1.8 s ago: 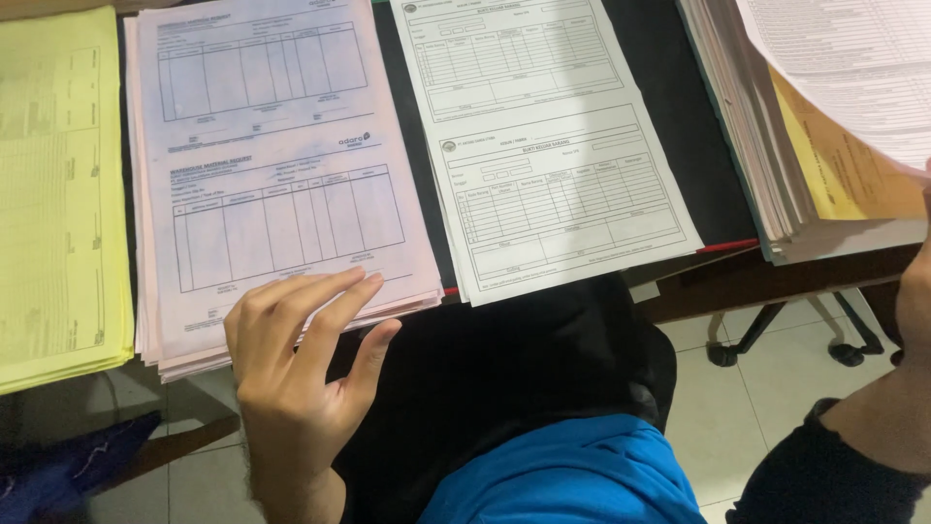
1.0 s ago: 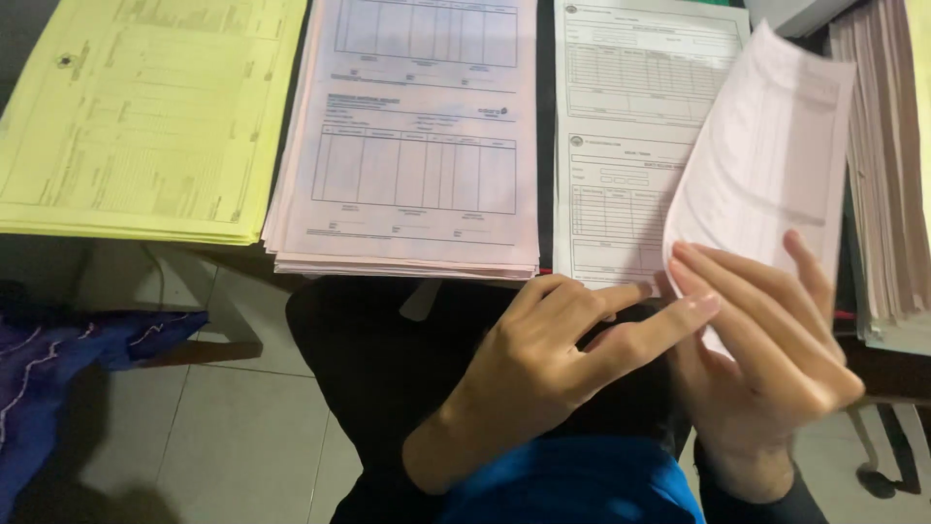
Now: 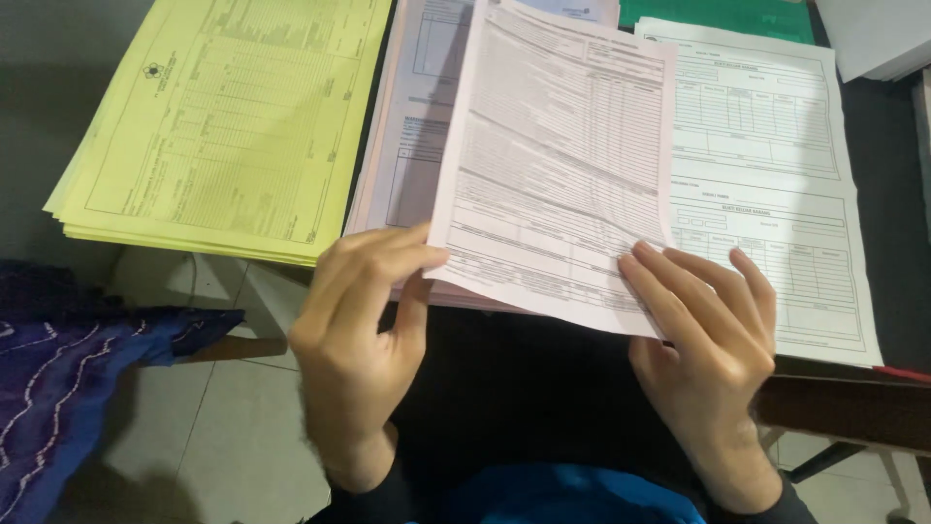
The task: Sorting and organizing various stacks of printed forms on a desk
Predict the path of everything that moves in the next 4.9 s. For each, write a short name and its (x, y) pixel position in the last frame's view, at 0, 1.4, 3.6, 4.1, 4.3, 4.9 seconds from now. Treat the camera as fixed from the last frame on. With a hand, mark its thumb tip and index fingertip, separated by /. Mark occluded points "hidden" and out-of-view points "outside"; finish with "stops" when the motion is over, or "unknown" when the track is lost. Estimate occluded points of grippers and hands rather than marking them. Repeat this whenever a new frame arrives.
pink checklist form: (560, 160) (504, 140) (500, 142) (484, 137) stops
left hand: (438, 263)/(433, 255) (531, 336)/(516, 321) (556, 316)/(532, 242) (585, 313)/(562, 232) (598, 314)/(575, 237) (606, 314)/(572, 233)
right hand: (660, 283)/(628, 266) (541, 328)/(514, 269) (465, 107)/(474, 40) (824, 339)/(839, 301) outside outside

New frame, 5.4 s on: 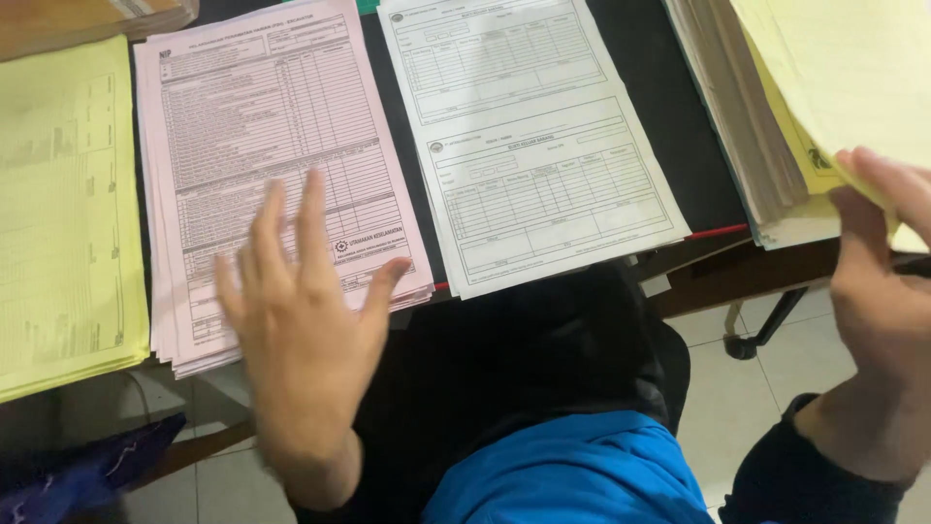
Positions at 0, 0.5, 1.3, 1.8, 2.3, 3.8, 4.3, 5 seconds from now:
stained yellow table form: (858, 65) (603, 148) (411, 218) (110, 329) outside outside (155, 276) (155, 276)
left hand: (425, 266)/(320, 180) (537, 263)/(545, 255) (466, 411)/(340, 301) (180, 449)/(105, 344) outside outside (22, 299)/outside (406, 256)/(391, 251)
right hand: (843, 190)/(859, 154) (596, 271)/(594, 260) (433, 339)/(437, 303) (137, 515)/(59, 471) unknown

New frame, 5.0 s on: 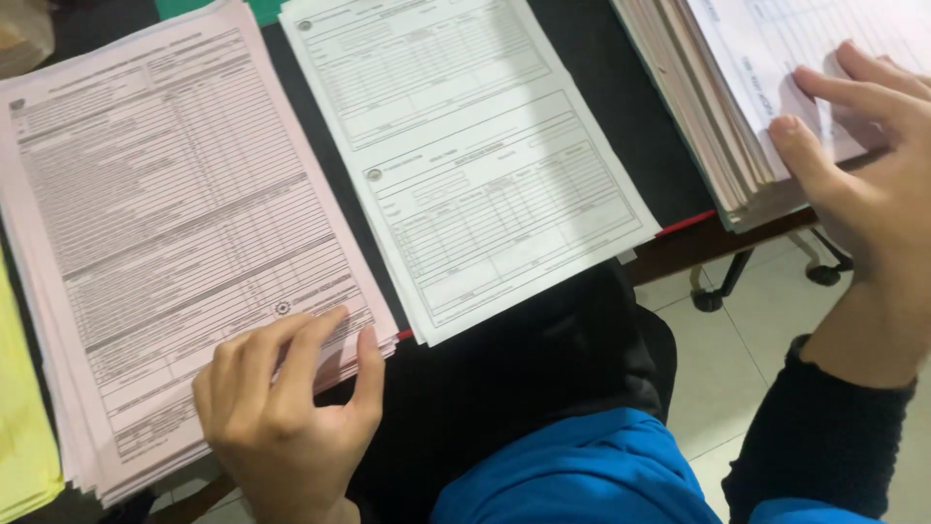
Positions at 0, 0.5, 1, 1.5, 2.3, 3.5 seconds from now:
pink stock issue form with logo: (829, 51) (864, 49) (875, 43) (479, 199) (46, 358) (85, 306)
left hand: (361, 321)/(341, 319) (371, 320)/(351, 314) (378, 353)/(343, 332) (394, 426)/(336, 447) outside (264, 435)/(189, 372)
right hand: (773, 120)/(806, 72) (826, 104)/(841, 61) (876, 132)/(882, 108) (466, 340)/(456, 350) (128, 504)/(112, 507) (318, 396)/(273, 355)

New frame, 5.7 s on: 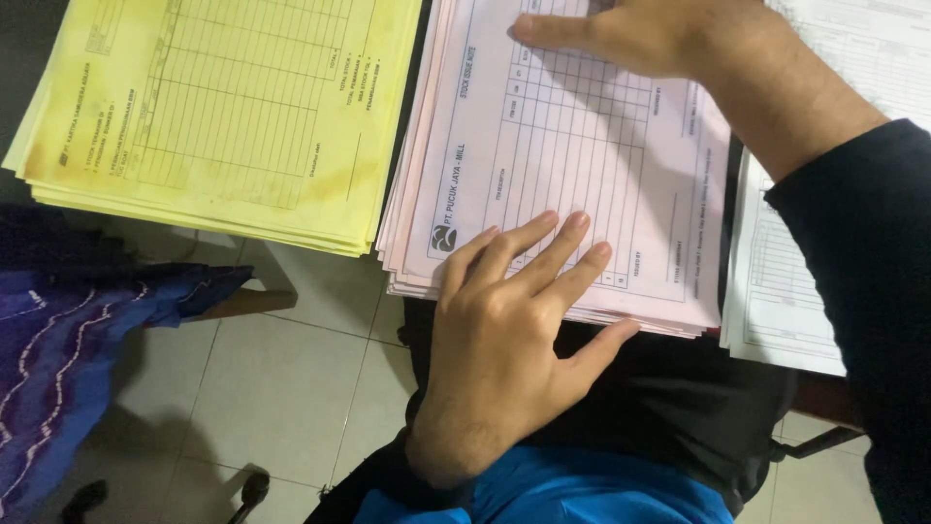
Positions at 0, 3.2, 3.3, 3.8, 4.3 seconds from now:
pink stock issue form with logo: (575, 146) (575, 127) (574, 130) (565, 96) (565, 96)
left hand: (639, 323)/(604, 254) (639, 314)/(606, 255) (642, 314)/(606, 258) (651, 275)/(628, 247) (618, 226)/(604, 237)
right hand: (517, 50)/(557, 21) (550, 136)/(584, 32) (550, 140)/(583, 50) outside outside

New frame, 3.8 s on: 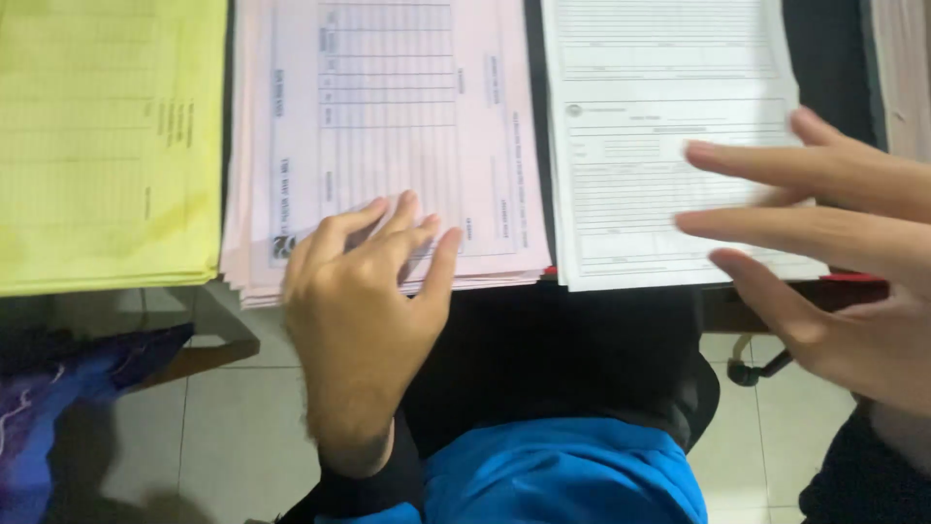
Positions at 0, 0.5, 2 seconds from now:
yellow table form: hidden outside (814, 240)
left hand: (457, 241)/(435, 221) (441, 204)/(428, 217) (669, 256)/(547, 135)
right hand: (715, 274)/(692, 207) outside (922, 417)/(877, 361)

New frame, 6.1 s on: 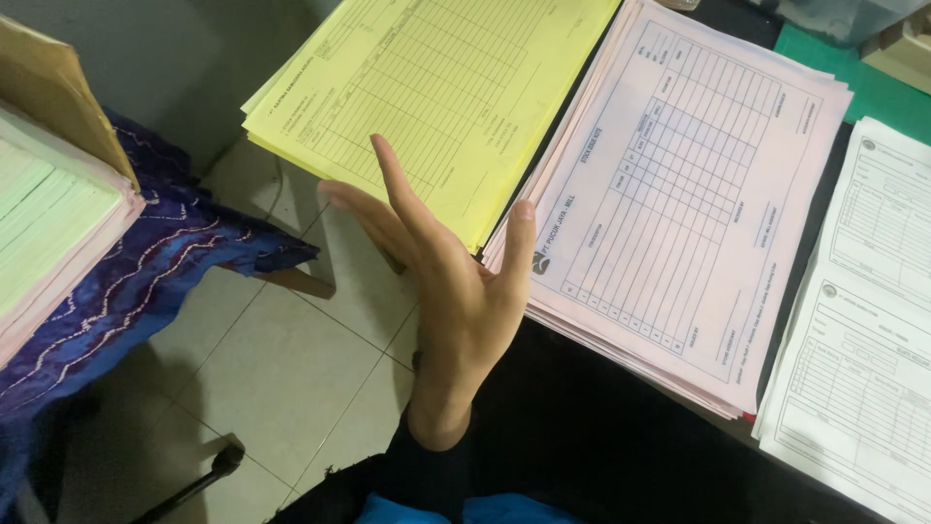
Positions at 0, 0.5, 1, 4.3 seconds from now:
pink form with dense grid: hidden hidden outside (770, 302)
left hand: (530, 207)/(375, 143) (633, 300)/(600, 226) (803, 417)/(804, 397) (751, 430)/(728, 379)

